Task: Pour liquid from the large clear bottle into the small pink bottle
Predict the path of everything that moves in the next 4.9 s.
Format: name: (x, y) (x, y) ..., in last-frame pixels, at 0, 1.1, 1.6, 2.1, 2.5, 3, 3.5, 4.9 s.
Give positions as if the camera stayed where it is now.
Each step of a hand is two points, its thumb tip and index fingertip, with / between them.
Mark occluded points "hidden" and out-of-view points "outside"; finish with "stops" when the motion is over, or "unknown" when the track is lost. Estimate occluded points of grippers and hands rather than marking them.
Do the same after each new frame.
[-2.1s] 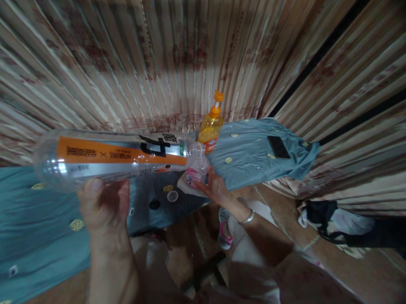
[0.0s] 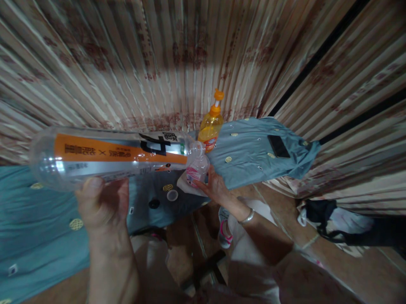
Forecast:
large clear bottle with orange label: (115, 155) hidden (133, 156) (124, 160) (118, 160) (112, 158) (114, 156) (113, 154)

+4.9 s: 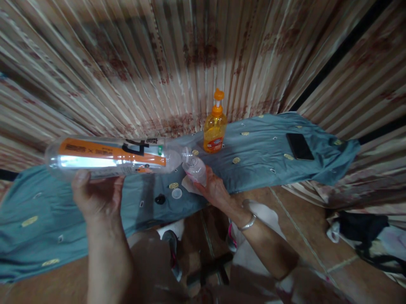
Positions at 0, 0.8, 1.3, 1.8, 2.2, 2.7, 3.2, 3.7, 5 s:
left hand: (95, 168)/(84, 146) (93, 169)/(79, 145) (93, 169)/(77, 143) (93, 170)/(73, 142) (95, 169)/(74, 141) (95, 168)/(76, 139) (96, 168)/(79, 142) (98, 168)/(84, 145) (96, 167)/(83, 143)

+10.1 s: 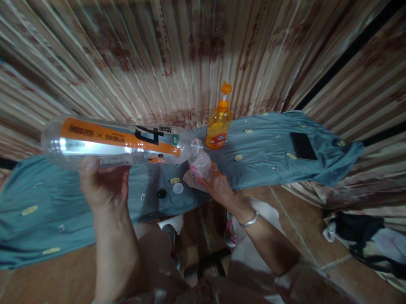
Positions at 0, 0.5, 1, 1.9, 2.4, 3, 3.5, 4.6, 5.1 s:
left hand: (101, 157)/(90, 132) (100, 157)/(85, 128) (103, 156)/(85, 128) (103, 158)/(83, 129) (104, 156)/(85, 127) (103, 157)/(84, 126) (103, 159)/(75, 123) (104, 158)/(77, 121) (104, 158)/(80, 122)

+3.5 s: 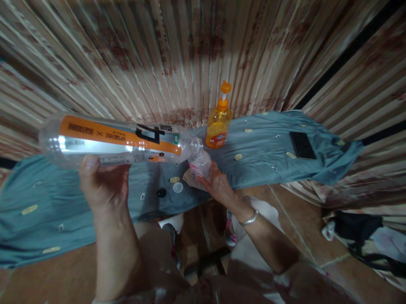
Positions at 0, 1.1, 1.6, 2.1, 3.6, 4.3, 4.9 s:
left hand: (103, 157)/(75, 122) (104, 157)/(77, 120) (104, 156)/(80, 121) (104, 157)/(89, 126) (104, 157)/(75, 120) (104, 158)/(68, 116) (105, 158)/(72, 116)

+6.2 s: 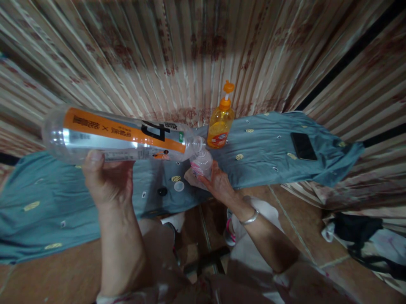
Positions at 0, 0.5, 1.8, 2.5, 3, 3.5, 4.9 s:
left hand: (109, 153)/(92, 120) (108, 153)/(90, 120) (109, 150)/(92, 115) (112, 148)/(91, 114) (114, 145)/(106, 119) (113, 147)/(97, 113) (112, 145)/(96, 112)

